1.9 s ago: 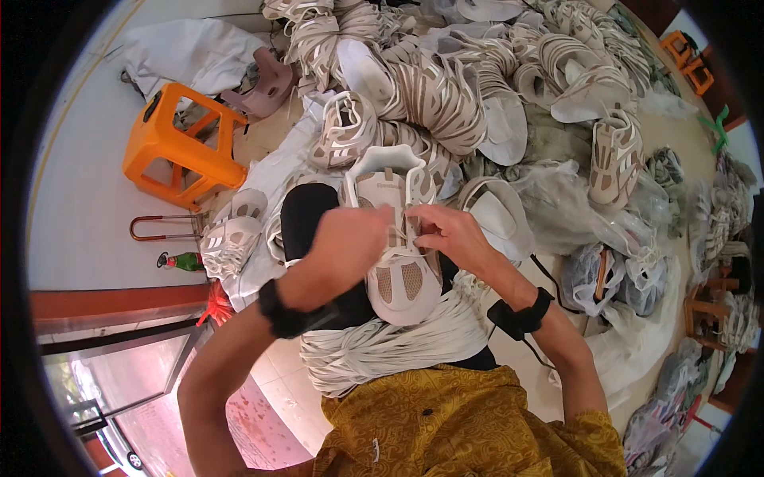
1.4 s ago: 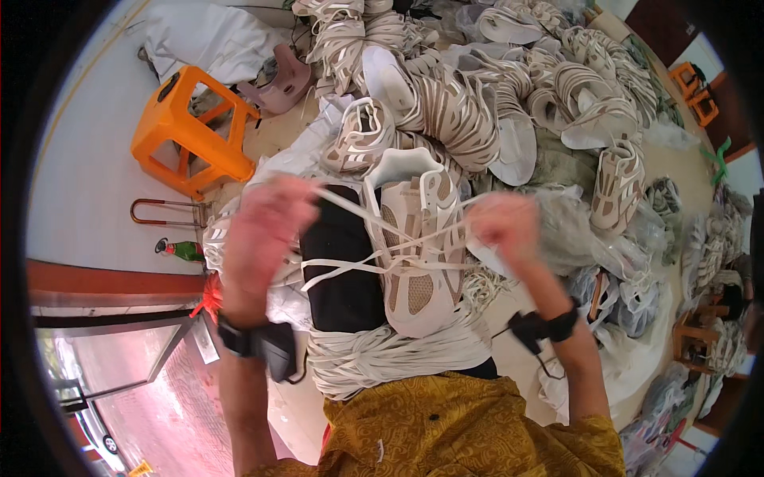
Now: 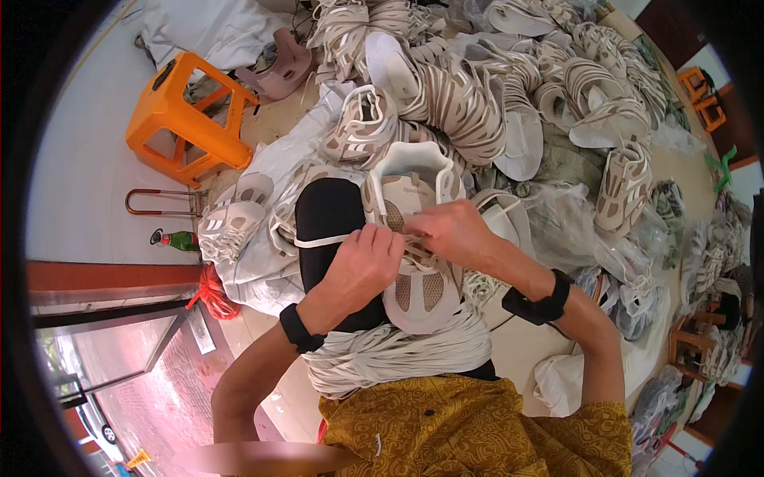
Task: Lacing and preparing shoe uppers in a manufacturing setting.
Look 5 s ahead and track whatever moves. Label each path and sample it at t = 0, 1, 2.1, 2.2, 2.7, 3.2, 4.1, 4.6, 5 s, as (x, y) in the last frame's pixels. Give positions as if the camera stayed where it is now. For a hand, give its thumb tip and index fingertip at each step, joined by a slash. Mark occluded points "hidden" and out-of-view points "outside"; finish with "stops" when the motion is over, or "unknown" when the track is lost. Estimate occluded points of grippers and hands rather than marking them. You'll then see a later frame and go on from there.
flat cream shoelace: (414, 250) (413, 249) (399, 254) (404, 253) (416, 248) (414, 247) (402, 259) (406, 247) (388, 246)
left hand: (383, 255)/(385, 247) (355, 241)/(351, 242) (272, 253)/(279, 242) (276, 247)/(285, 233) (216, 180)/(234, 162) (171, 183)/(182, 168) (79, 262)/(78, 251) (117, 226)/(120, 214) (369, 235)/(369, 230)
right hand: (428, 238)/(418, 232) (447, 268)/(443, 255) (448, 230)/(449, 224) (457, 231)/(458, 223) (497, 226)/(493, 224) (465, 232)/(465, 227) (719, 210)/(715, 192) (731, 199)/(727, 187) (410, 249)/(405, 240)

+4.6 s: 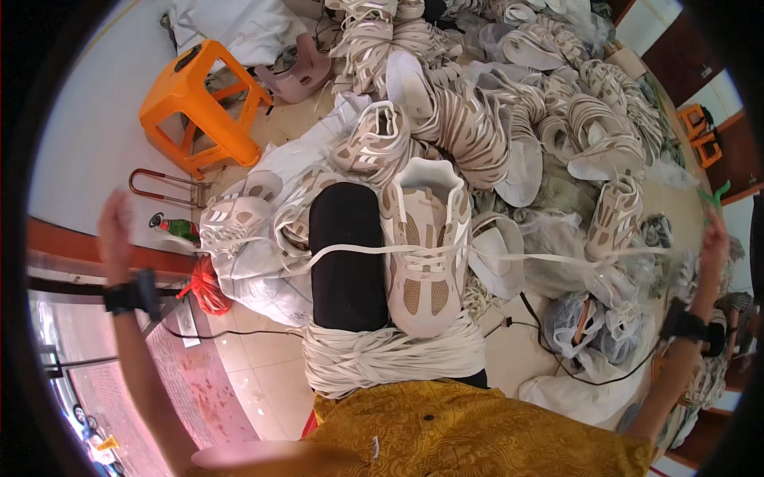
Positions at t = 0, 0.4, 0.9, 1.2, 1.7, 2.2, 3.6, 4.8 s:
beige and white sneaker upper: (425, 246) (420, 249) (419, 251) (419, 249) (414, 251) (410, 251) (421, 245) (419, 246)
flat cream shoelace: (424, 254) (394, 255) (398, 260) (406, 267) (420, 264) (424, 267) (426, 249) (421, 252)
left hand: (114, 208)/(119, 196) (376, 242)/(376, 237) (385, 251)/(382, 248) (393, 263)/(395, 252) (398, 254)/(392, 250) (428, 243)/(426, 241) (163, 205)/(174, 185) (387, 265)/(397, 250)
right hand: (720, 226)/(718, 214) (415, 259)/(410, 250) (416, 273)/(412, 265) (414, 282)/(412, 272) (446, 258)/(447, 250) (442, 256)/(447, 254) (636, 178)/(626, 173) (681, 166)/(672, 159)

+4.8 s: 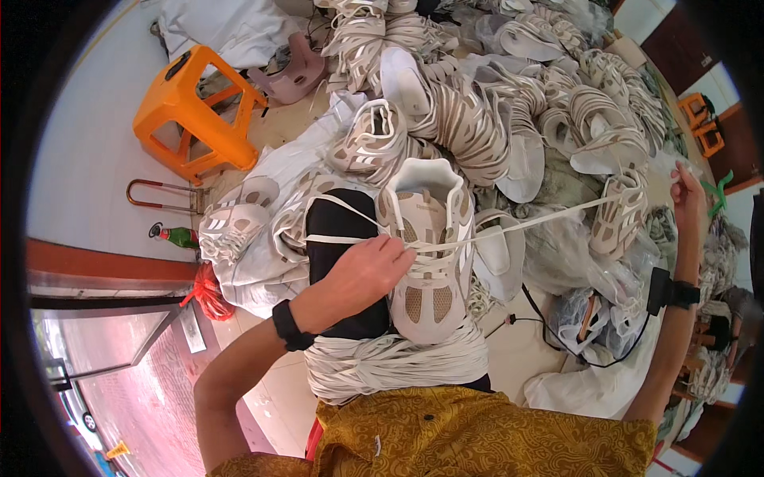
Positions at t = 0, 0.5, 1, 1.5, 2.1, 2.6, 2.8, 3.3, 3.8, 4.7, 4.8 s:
beige and white sneaker upper: (425, 249) (428, 254) (428, 249) (428, 249) (428, 249) (424, 250) (426, 250) (421, 252) (415, 252) (408, 259) (408, 259)
flat cream shoelace: (427, 255) (424, 257) (426, 251) (434, 255) (427, 252) (407, 257) (414, 261) (426, 257) (433, 257) (423, 270) (424, 270)
left hand: (394, 269)/(404, 254) (388, 260)/(393, 251) (363, 244)/(364, 231) (110, 229)/(113, 227) (295, 204)/(304, 197) (390, 247)/(389, 241) (400, 257)/(401, 247) (399, 249)/(391, 244) (425, 237)/(423, 238) (425, 247)/(418, 247) (423, 249)/(415, 249)
right hand: (684, 168)/(676, 161) (650, 163)/(641, 161) (714, 205)/(710, 216) (719, 213)/(716, 202) (526, 212)/(515, 212) (419, 265)/(417, 258) (423, 267)/(421, 259) (462, 251)/(461, 248) (454, 252)/(458, 250) (450, 248)/(443, 224) (449, 249)/(440, 223)

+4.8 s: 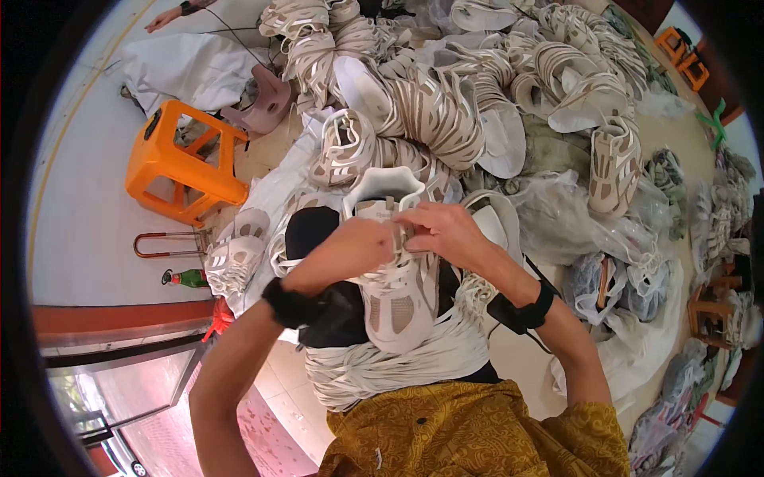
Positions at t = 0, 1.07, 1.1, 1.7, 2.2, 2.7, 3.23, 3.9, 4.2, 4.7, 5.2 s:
beige and white sneaker upper: (393, 259) (407, 247) (407, 247) (403, 248) (401, 248) (392, 250) stops
flat cream shoelace: (394, 270) (377, 248) (376, 248) (388, 245) (390, 246) (387, 245) (387, 245) (343, 258) (269, 316) (193, 445) (354, 283)
left hand: (389, 249)/(383, 251) (151, 251)/(154, 244) (150, 257)/(153, 250) (348, 247)/(355, 234) (358, 241)/(359, 235) (277, 233)/(276, 233) (270, 230)/(265, 232) (115, 172)/(132, 152) unknown
right hand: (416, 244)/(400, 220) (631, 110)/(622, 106) (637, 112)/(627, 108) (461, 201)/(454, 200) (427, 237)/(430, 233) (482, 212)/(470, 206) (669, 116)/(659, 103) unknown

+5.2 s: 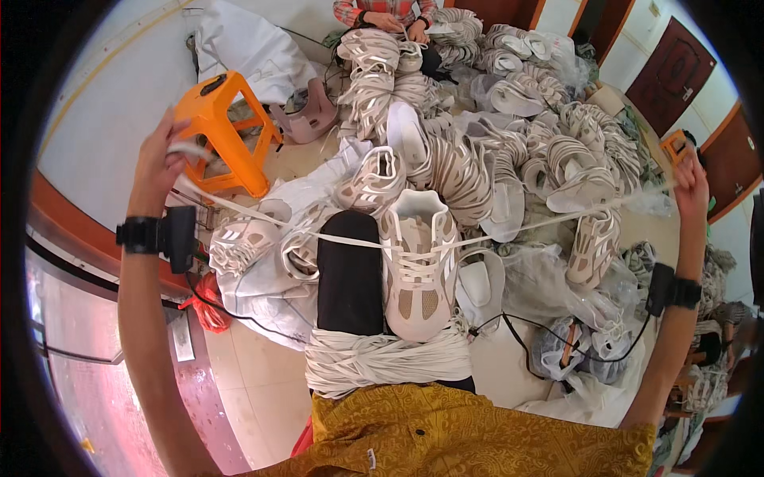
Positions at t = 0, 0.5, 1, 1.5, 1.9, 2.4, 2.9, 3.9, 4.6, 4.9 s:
flat cream shoelace: (417, 255) (419, 257) (414, 261) (419, 267) (416, 264) (413, 265) (416, 261) (411, 263) (417, 268) (406, 271)
left hand: (170, 110)/(186, 120) (202, 217)/(209, 217) (367, 305)/(378, 297) (402, 257)/(403, 253) (395, 253)/(396, 244) (390, 260)/(381, 254) (401, 240)/(407, 239) (152, 143)/(154, 135) (420, 247)/(425, 241) (397, 255)/(402, 252)
right hand: (694, 156)/(687, 143) (686, 233)/(681, 224) (476, 219)/(473, 217) (435, 251)/(435, 248) (438, 255)/(437, 250) (437, 257)/(434, 249) (439, 256)/(438, 249) (436, 257)/(436, 257) (430, 257)/(434, 258) (414, 260)/(413, 256)

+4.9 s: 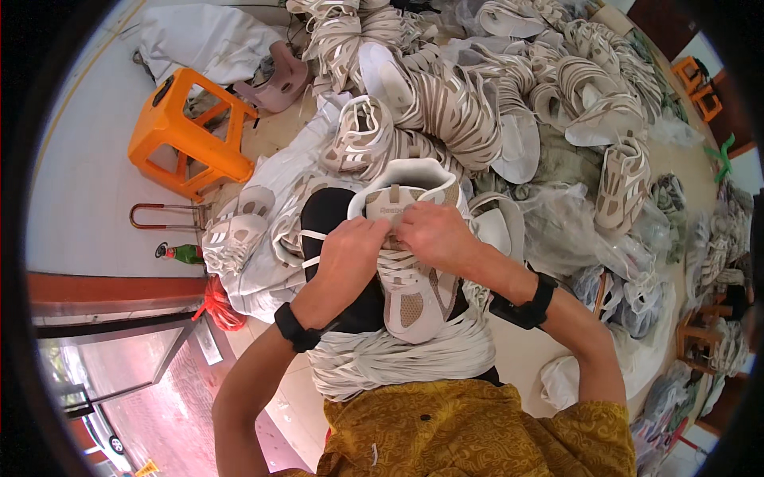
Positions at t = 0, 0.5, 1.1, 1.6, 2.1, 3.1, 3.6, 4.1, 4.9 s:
left hand: (382, 239)/(388, 234) (376, 241)/(378, 236) (380, 241)/(383, 237) (380, 238)/(382, 234) (378, 240)/(380, 232) (393, 236)/(398, 224) (372, 239)/(374, 207) (376, 232)/(378, 201) (386, 239)/(389, 246)
right hand: (406, 238)/(404, 233) (409, 237)/(410, 235) (416, 232)/(415, 229) (404, 231)/(404, 228) (405, 234)/(406, 229) (411, 241)/(411, 229) (397, 228)/(390, 211) (405, 223)/(400, 210) (434, 222)/(420, 214)

